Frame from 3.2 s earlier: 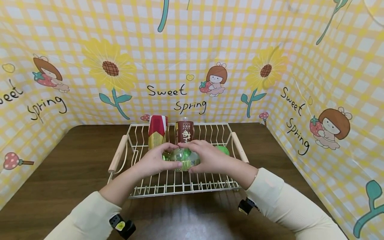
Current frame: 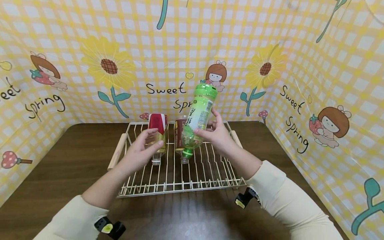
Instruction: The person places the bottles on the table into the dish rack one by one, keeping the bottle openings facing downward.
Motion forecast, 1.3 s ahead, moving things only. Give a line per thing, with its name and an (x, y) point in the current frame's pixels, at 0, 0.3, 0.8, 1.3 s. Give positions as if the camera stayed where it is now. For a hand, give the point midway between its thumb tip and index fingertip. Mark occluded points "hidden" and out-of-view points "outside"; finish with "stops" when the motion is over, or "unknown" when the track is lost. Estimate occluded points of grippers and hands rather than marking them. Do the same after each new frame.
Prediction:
green plastic bottle: (199, 118) (211, 113) (214, 121) (213, 129)
left hand: (155, 135) (130, 132) (118, 139) (118, 140)
right hand: (197, 119) (208, 114) (212, 119) (211, 127)

